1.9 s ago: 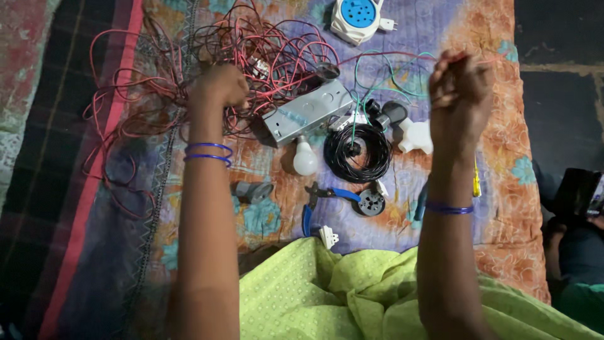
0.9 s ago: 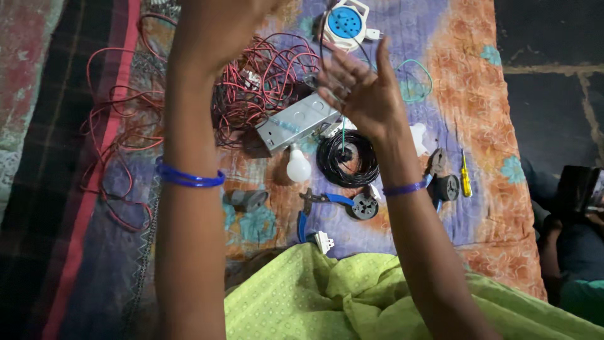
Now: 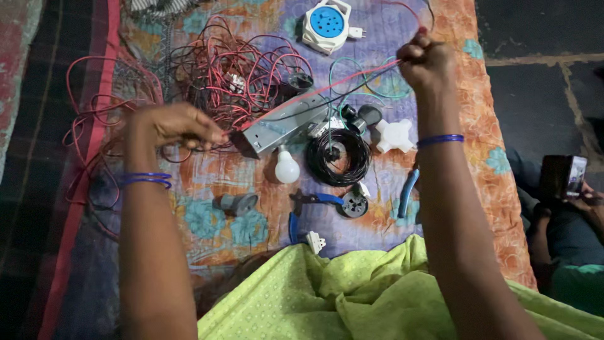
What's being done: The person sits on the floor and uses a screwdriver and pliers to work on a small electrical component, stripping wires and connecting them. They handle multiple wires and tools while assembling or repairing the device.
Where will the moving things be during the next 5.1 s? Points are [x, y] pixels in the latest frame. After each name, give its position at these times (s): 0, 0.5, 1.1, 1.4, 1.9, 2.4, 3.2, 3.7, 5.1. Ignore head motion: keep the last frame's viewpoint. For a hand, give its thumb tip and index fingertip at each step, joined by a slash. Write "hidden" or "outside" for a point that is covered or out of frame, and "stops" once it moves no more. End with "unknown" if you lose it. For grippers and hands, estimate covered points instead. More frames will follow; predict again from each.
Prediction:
red and black twisted wire: [321, 94] [303, 99] [345, 85] [356, 73] [367, 63] [354, 45] outside [342, 39] [335, 65]
left hand: [214, 138]/[221, 141] [217, 173]/[214, 169] [349, 57]/[357, 55] [348, 68]/[358, 45] [373, 64]/[379, 47] [366, 4]/outside [319, 5]/[318, 6] outside/[368, 6] [409, 19]/[414, 22]
right hand: [428, 35]/[429, 30] [370, 57]/[359, 47] [353, 82]/[341, 79] [358, 85]/[345, 84] [374, 77]/[365, 78] [402, 21]/[386, 26] outside unknown

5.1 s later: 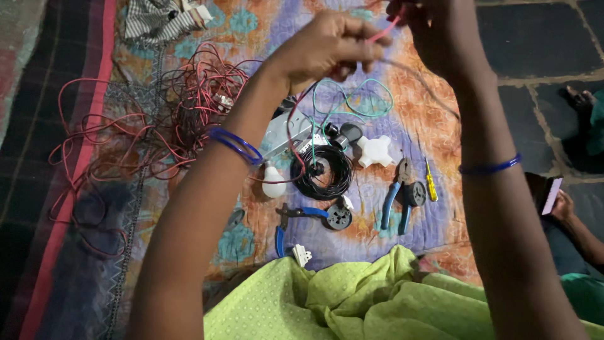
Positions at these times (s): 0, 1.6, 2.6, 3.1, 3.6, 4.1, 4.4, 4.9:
red and black twisted wire: [316, 83] [318, 82] [296, 124] [308, 139] [273, 151] [279, 158] [316, 134] [378, 70]
left hand: [378, 43]/[384, 46] [364, 22]/[388, 48] [376, 17]/[369, 30] [346, 22]/[346, 26] [361, 49]/[364, 60] [372, 56]/[377, 63] [365, 37]/[376, 36] [373, 79]/[377, 66]
right hand: [404, 6]/[394, 9] [384, 19]/[391, 11] [430, 14]/[412, 26] [452, 20]/[438, 20] [422, 11]/[410, 27] [403, 39]/[393, 45] [413, 56]/[407, 43] [418, 27]/[407, 29]

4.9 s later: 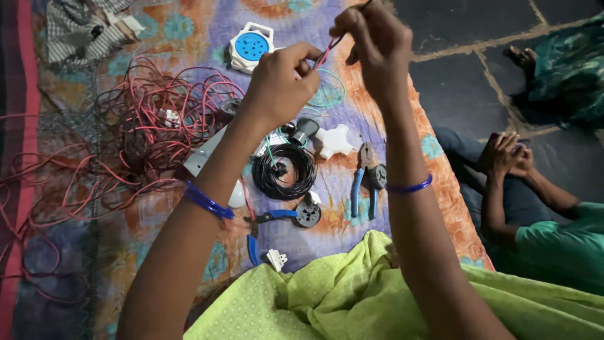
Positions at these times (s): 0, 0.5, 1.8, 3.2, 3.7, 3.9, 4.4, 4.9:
red and black twisted wire: [321, 60] [316, 52] [323, 50] [289, 65] [289, 98] [310, 123] [302, 173] [319, 169]
left hand: [318, 70]/[320, 56] [313, 52]/[313, 55] [309, 54]/[308, 65] [122, 139]/[112, 137] unknown
right hand: [351, 12]/[342, 14] [337, 31]/[329, 50] [362, 56]/[339, 58] unknown

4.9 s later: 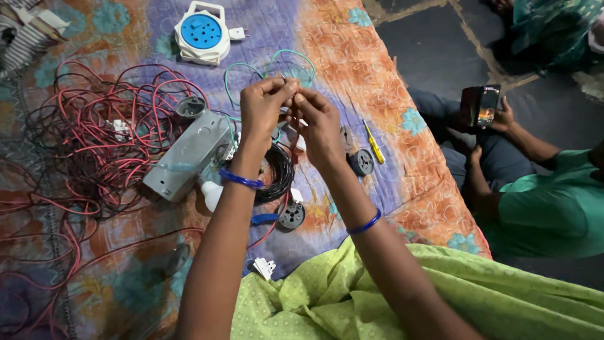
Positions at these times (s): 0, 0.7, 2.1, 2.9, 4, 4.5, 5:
red and black twisted wire: [293, 162] [293, 163] [297, 166] [294, 165] [301, 167] [307, 170] [308, 168]
left hand: [293, 82]/[297, 85] [266, 76]/[272, 81] [242, 62]/[247, 72] [272, 78]/[271, 83] [290, 86]/[281, 85] [265, 64]/[270, 71] [294, 93]/[287, 96]
right hand: [300, 96]/[294, 90] [287, 107]/[288, 96] [290, 111]/[289, 105] [287, 106]/[286, 101] [289, 112]/[290, 105] [292, 113]/[294, 106] [294, 109]/[295, 105]

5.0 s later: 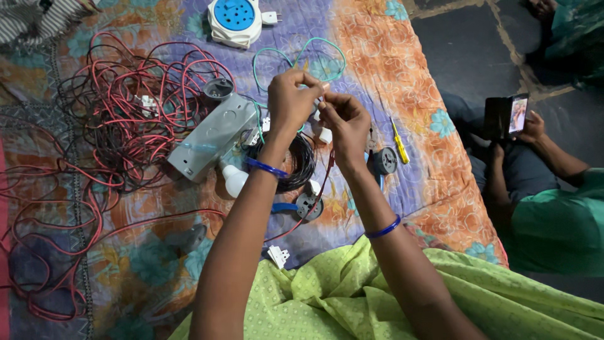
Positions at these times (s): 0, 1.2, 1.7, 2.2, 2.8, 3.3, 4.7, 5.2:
red and black twisted wire: [331, 162] [330, 165] [327, 162] [329, 161] [323, 161] [324, 165] [333, 175] [325, 177]
dark grey round bulb holder: [301, 109] [301, 109] [301, 109] [301, 109] [301, 109] hidden [287, 84] [289, 90]
left hand: [325, 85]/[318, 87] [287, 50]/[289, 53] [311, 80]/[306, 89] [277, 51]/[277, 61] [304, 70]/[299, 78] [315, 79]/[310, 90] [268, 72]/[276, 86] [266, 76]/[277, 84]
right hand: [324, 102]/[325, 97] [325, 107]/[323, 100] [327, 104]/[326, 97] [330, 103]/[329, 97] [324, 104]/[321, 96] [324, 107]/[320, 100] [338, 124]/[335, 118] [314, 124]/[313, 119]

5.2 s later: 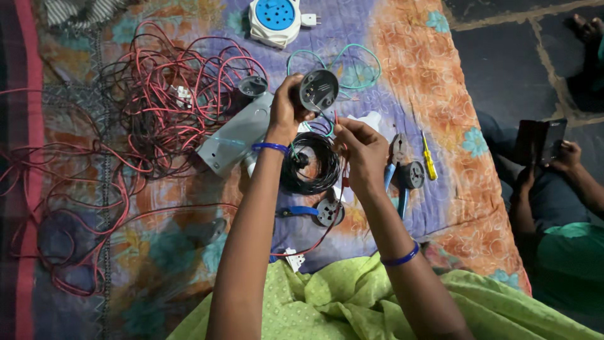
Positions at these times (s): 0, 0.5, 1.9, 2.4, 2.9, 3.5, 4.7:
dark grey round bulb holder: [317, 91] [320, 91] [332, 93] [337, 87] [345, 87] [353, 90] [360, 88]
left hand: [296, 75]/[305, 84] [299, 73]/[308, 79] [311, 75]/[320, 82] [308, 68]/[332, 79] [332, 90]/[334, 82] [337, 90]/[336, 85] [344, 89]/[342, 83]
right hand: [339, 127]/[338, 122] [341, 124]/[341, 119] [343, 120]/[342, 115] [347, 115]/[347, 112] [353, 107]/[355, 105] [351, 105]/[356, 100] [351, 105]/[362, 102]

